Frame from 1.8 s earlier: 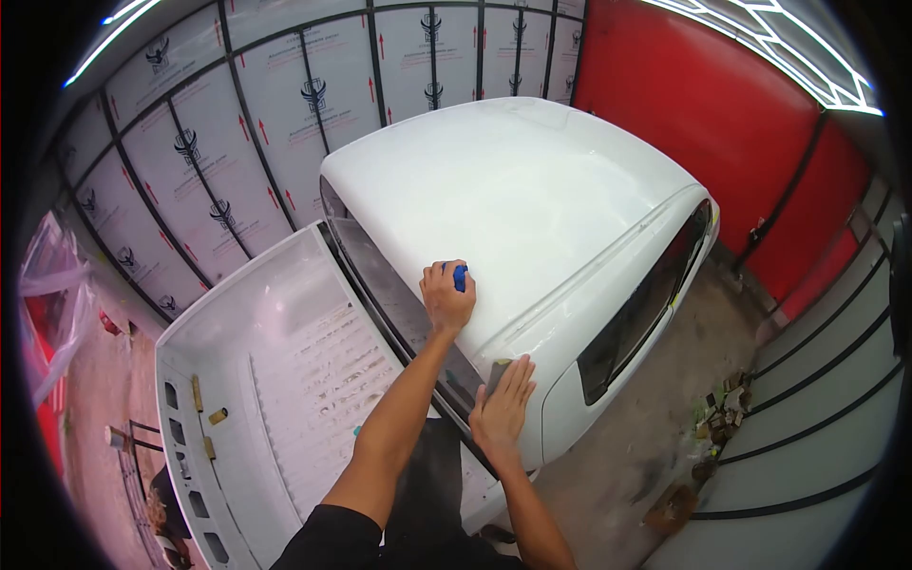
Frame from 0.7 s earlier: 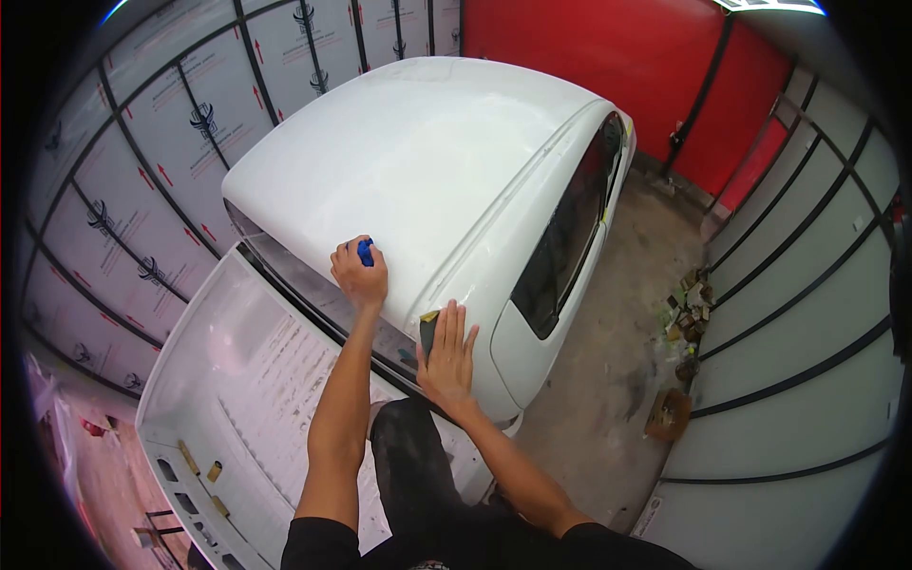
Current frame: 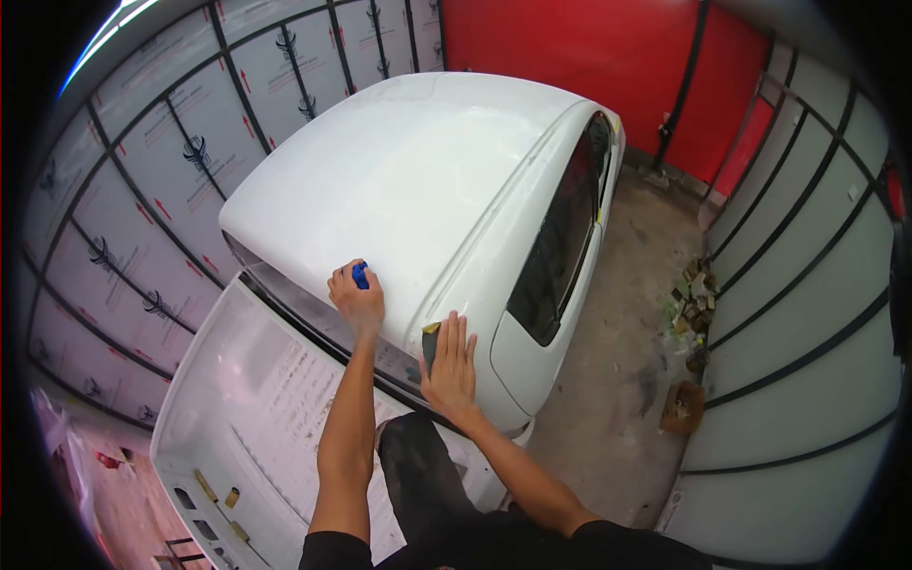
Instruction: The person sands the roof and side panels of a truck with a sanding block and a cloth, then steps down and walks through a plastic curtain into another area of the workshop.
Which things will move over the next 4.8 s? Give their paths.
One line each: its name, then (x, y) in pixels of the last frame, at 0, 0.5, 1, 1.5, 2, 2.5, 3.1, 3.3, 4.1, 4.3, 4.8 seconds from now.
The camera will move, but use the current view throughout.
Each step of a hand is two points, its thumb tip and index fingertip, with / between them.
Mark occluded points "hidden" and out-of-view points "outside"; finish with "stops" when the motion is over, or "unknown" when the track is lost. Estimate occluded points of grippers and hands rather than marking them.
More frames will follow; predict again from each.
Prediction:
gray and yellow sanding block: (432, 345) (437, 302) (428, 344) (436, 316) (441, 299) (439, 330) (436, 302) (429, 352) (425, 322) (425, 352) (427, 354)
right hand: (420, 353)/(448, 316) (426, 319)/(453, 284) (415, 355)/(444, 319) (424, 329)/(451, 293) (429, 313)/(456, 277) (427, 342)/(449, 307) (428, 321)/(449, 284) (422, 365)/(440, 328) (419, 341)/(439, 302) (420, 365)/(439, 327) unknown

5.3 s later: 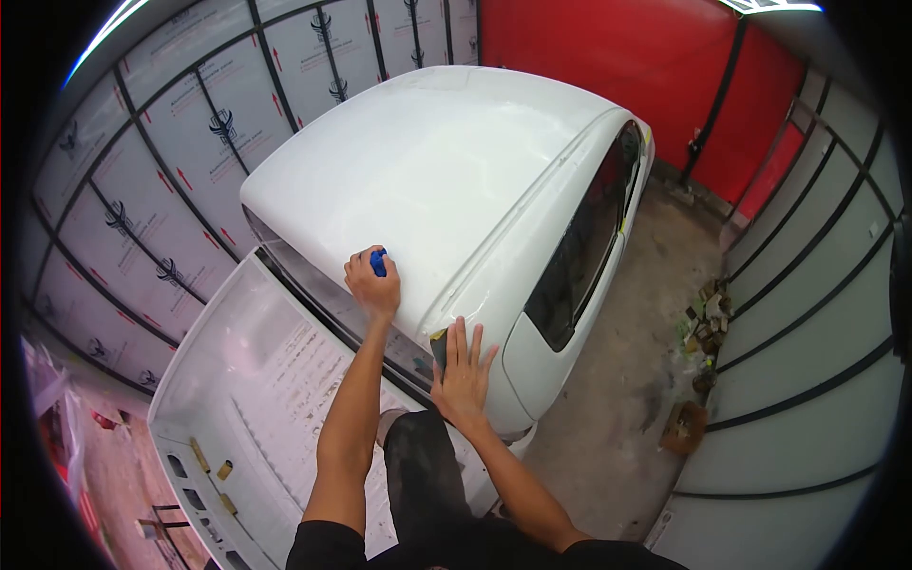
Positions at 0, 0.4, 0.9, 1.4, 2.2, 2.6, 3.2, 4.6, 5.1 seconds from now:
gray and yellow sanding block: (440, 351) (448, 333) (469, 293) (509, 375) (553, 435) (568, 454) (478, 292) (447, 269) (450, 271)
blue cloth: (378, 262) (379, 262) (380, 261) (442, 314) (469, 301) (461, 297) (375, 487) (398, 430) (398, 430)
left hand: (384, 255)/(378, 245) (385, 259)/(379, 250) (383, 257)/(378, 248) (453, 315)/(449, 305) (498, 314)/(504, 289) (468, 320)/(472, 301) (360, 483)/(361, 488) (448, 510)/(441, 510) (452, 506)/(446, 504)
right hand: (434, 359)/(455, 322) (438, 344)/(465, 309) (455, 303)/(482, 272) (503, 390)/(512, 362) (548, 537)/(549, 542) (562, 456)/(554, 458) (477, 300)/(461, 300) (441, 287)/(437, 277) (439, 285)/(437, 279)

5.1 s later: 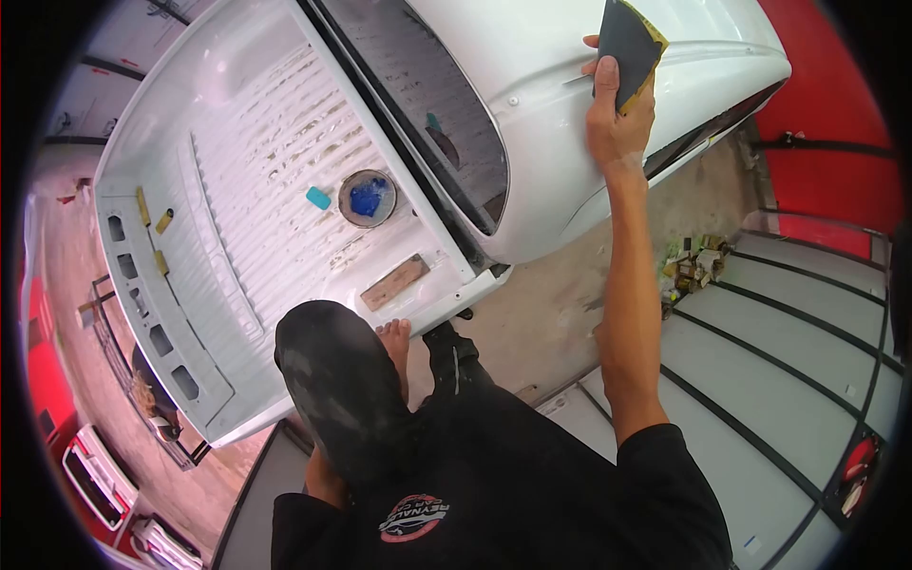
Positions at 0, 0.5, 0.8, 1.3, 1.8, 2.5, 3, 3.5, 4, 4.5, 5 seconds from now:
gray and yellow sanding block: (630, 50) (612, 60) hidden hidden hidden hidden (574, 316) (543, 312) (517, 308) (407, 350) hidden
right hand: (602, 56)/(591, 43) (592, 62)/(592, 53) (587, 64)/(596, 77) unknown

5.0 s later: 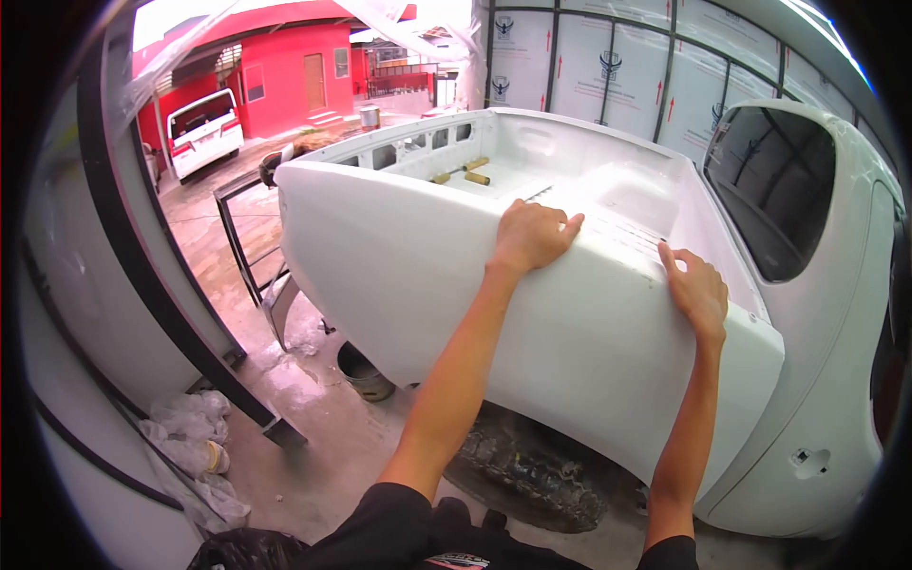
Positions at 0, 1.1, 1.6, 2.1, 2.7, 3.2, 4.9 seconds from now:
left hand: (578, 218)/(558, 237) (533, 195)/(550, 189) unknown
right hand: (663, 247)/(673, 260) outside outside outside outside unknown

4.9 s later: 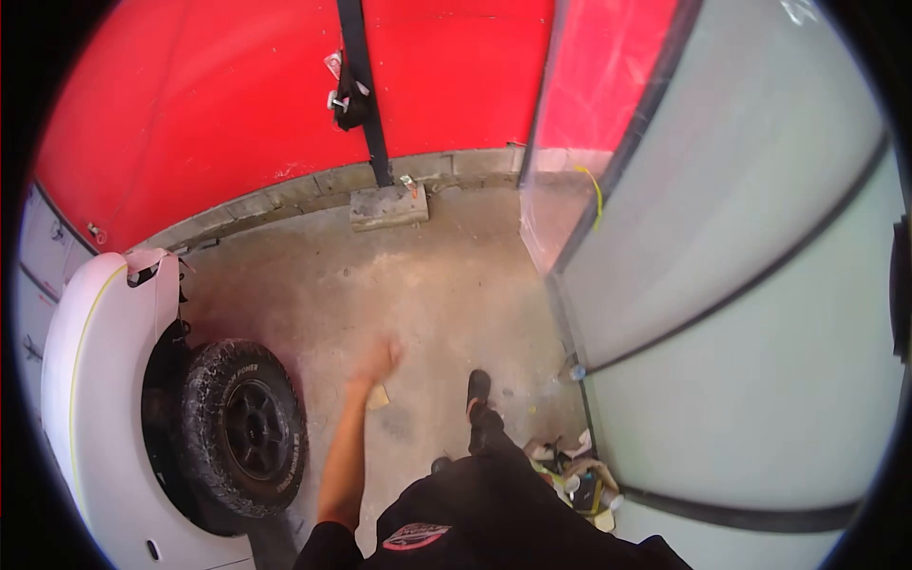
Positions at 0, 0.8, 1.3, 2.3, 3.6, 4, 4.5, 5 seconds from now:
clear plastic curtain: (587, 121) (587, 121) (587, 121) (674, 110) (566, 159) (553, 136) hidden hidden
left hand: (402, 348)/(394, 343) (395, 276)/(401, 284) (447, 151)/(450, 156) (577, 109)/(593, 110) (615, 139)/(615, 151) (644, 147)/(642, 157) (674, 206)/(670, 210) (677, 203)/(672, 203)
right hand: (519, 473)/(525, 469) (494, 215)/(491, 218) (527, 171)/(524, 172) (588, 52)/(605, 59) (610, 42)/(625, 43) (659, 41)/(661, 42) (741, 117)/(743, 120) (770, 266)/(767, 270)

